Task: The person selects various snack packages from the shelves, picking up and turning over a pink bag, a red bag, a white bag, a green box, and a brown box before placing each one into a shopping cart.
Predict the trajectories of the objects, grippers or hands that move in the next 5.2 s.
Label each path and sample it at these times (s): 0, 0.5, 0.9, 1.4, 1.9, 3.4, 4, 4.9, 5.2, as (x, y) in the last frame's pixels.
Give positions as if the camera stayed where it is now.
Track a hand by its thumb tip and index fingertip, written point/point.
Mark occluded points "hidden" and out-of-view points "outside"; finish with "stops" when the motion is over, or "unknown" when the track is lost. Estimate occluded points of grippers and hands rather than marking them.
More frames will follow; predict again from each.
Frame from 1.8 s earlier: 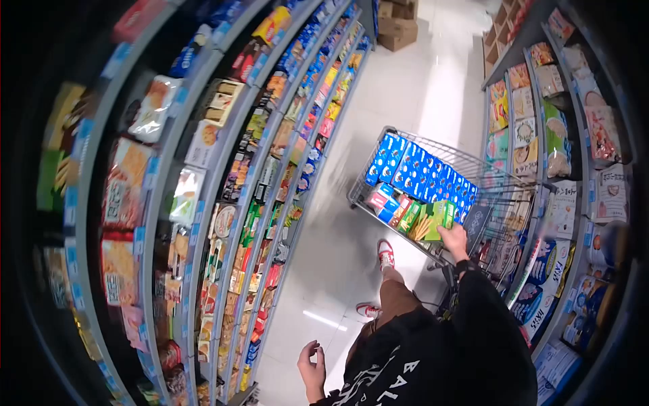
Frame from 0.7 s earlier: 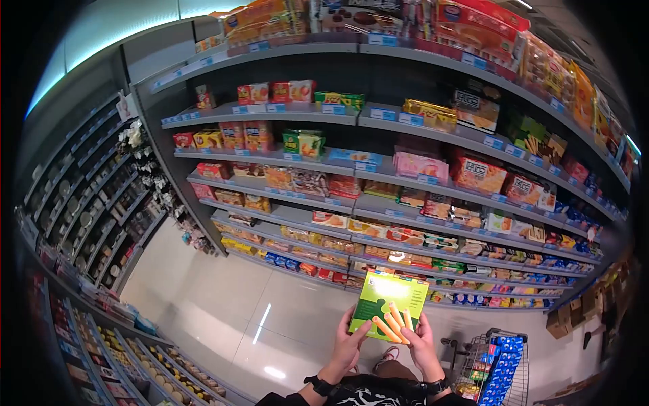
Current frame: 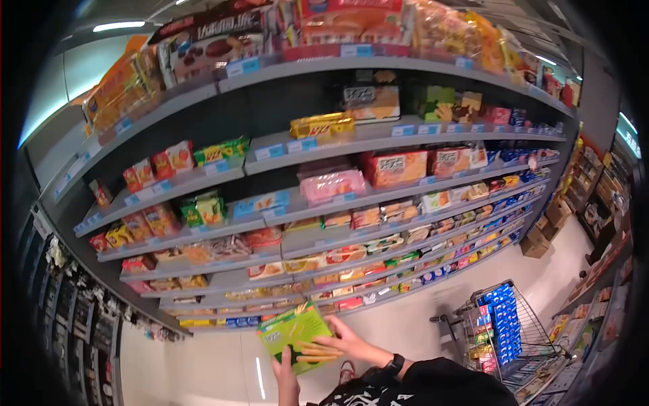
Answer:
green egg roll box: (298, 339) (305, 328) (297, 317) (315, 326) (335, 339) (471, 234) (477, 131) (445, 104) (447, 106)
left hand: (285, 348)/(278, 339) (290, 334)/(268, 320) (296, 344)/(268, 322) (299, 334)/(291, 325) (326, 338)/(326, 327) (477, 248)/(456, 226) (461, 139)/(467, 118) (445, 110)/(437, 105) (459, 140)/(459, 131)
right hand: (321, 339)/(319, 321) (318, 317)/(317, 298) (313, 304)/(311, 292) (337, 319)/(318, 310) (358, 338)/(346, 331) (486, 236)/(483, 228) (480, 135)/(489, 118) (462, 116)/(462, 109) (479, 141)/(479, 134)

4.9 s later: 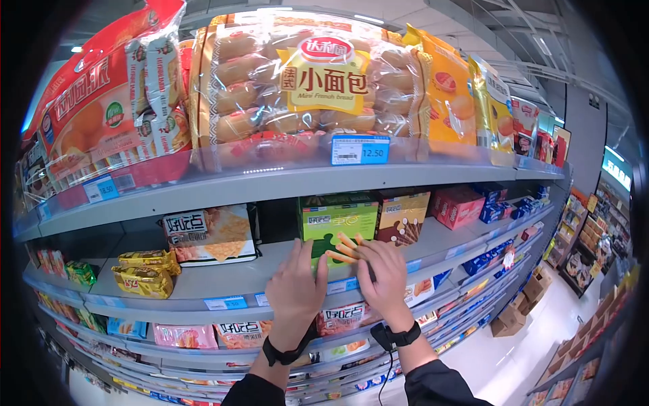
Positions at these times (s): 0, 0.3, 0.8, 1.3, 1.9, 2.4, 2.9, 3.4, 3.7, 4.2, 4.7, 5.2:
left hand: (321, 258)/(308, 246) (325, 338)/(323, 324) outside outside outside outside outside outside outside unknown
right hand: (364, 262)/(366, 249) (391, 315)/(391, 305) (444, 401)/(446, 397) outside outside outside outside outside outside unknown

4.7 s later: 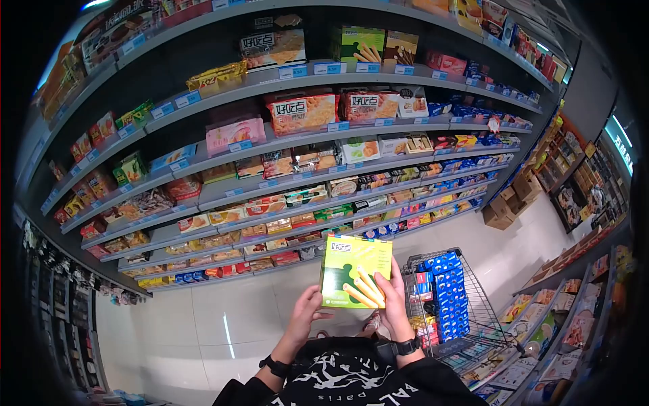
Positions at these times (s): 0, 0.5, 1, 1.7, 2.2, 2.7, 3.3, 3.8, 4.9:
green egg roll box: (357, 272) (349, 267) (364, 276) (369, 270) (358, 274) (333, 290) (347, 276) (403, 209) (407, 120)
left hand: (315, 293)/(326, 289) (322, 270)/(337, 266) (335, 310)/(341, 297) (355, 283)/(347, 259) (333, 269)/(330, 252) (328, 294)/(345, 290) (336, 262)/(354, 259) (376, 206)/(370, 201) (389, 121)/(377, 102)
right hand: (377, 275)/(384, 255) (368, 299)/(369, 260) (395, 263)/(386, 252) (387, 287)/(397, 256) (376, 281)/(388, 255) (347, 314)/(342, 283) (352, 296)/(360, 248) (422, 207)/(420, 189) (415, 122)/(429, 105)

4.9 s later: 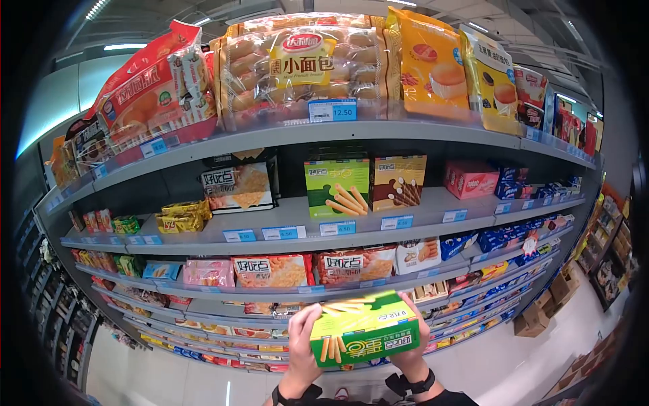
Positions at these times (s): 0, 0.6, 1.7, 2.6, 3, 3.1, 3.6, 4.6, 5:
green egg roll box: (364, 329) (341, 195) stops
left hand: (332, 333)/(318, 309) (320, 213)/(306, 190) (344, 397)/(343, 381) outside outside outside outside outside outside
right hand: (378, 331)/(404, 307) (363, 208)/(381, 188) (415, 340)/(418, 335) outside outside outside outside outside outside

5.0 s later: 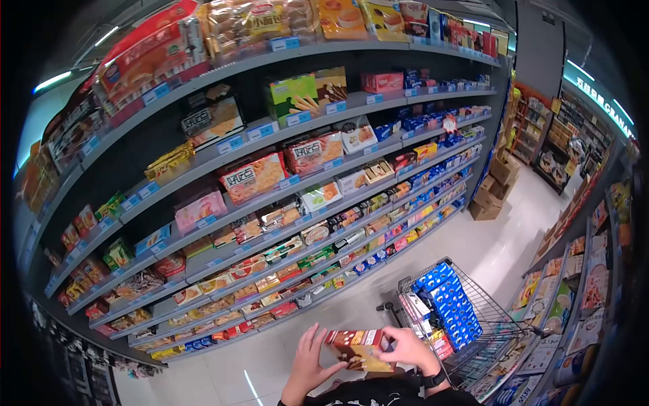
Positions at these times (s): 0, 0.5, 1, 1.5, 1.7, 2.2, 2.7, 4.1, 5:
brown and gold egg roll box: (362, 350) (302, 357) (328, 298) (352, 256) (378, 234) (396, 205) (380, 191) (378, 171) (369, 142)
left hand: (345, 363)/(329, 332) (287, 357)/(283, 348) (312, 313)/(301, 298) (372, 274)/(356, 262) (356, 250)/(358, 242) (378, 221)/(364, 210) (368, 201)/(348, 188) (401, 196)/(394, 179) (391, 177)/(377, 150)
right hand: (377, 355)/(380, 339) (333, 357)/(340, 330) (366, 302)/(359, 278) (378, 255)/(373, 228) (397, 233)/(386, 230) (408, 220)/(412, 196) (393, 194)/(388, 191) (375, 189)/(363, 186) (390, 159)/(375, 154)

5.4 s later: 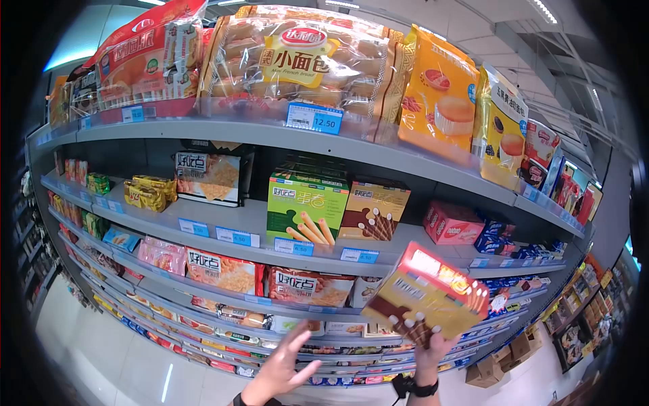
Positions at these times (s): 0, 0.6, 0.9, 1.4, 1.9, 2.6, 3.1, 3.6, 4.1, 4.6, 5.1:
brown and gold egg roll box: (426, 299) (391, 217) (379, 221) (379, 218) (379, 218) (379, 218) hidden hidden hidden hidden hidden
left hand: (320, 366)/(310, 333) (286, 338)/(277, 315) (288, 339)/(281, 315) (305, 374)/(309, 352) outside outside outside outside outside outside outside
right hand: (433, 333)/(451, 307) (414, 230)/(420, 210) (398, 234)/(400, 224) (404, 350)/(407, 344) outside outside outside outside outside outside outside

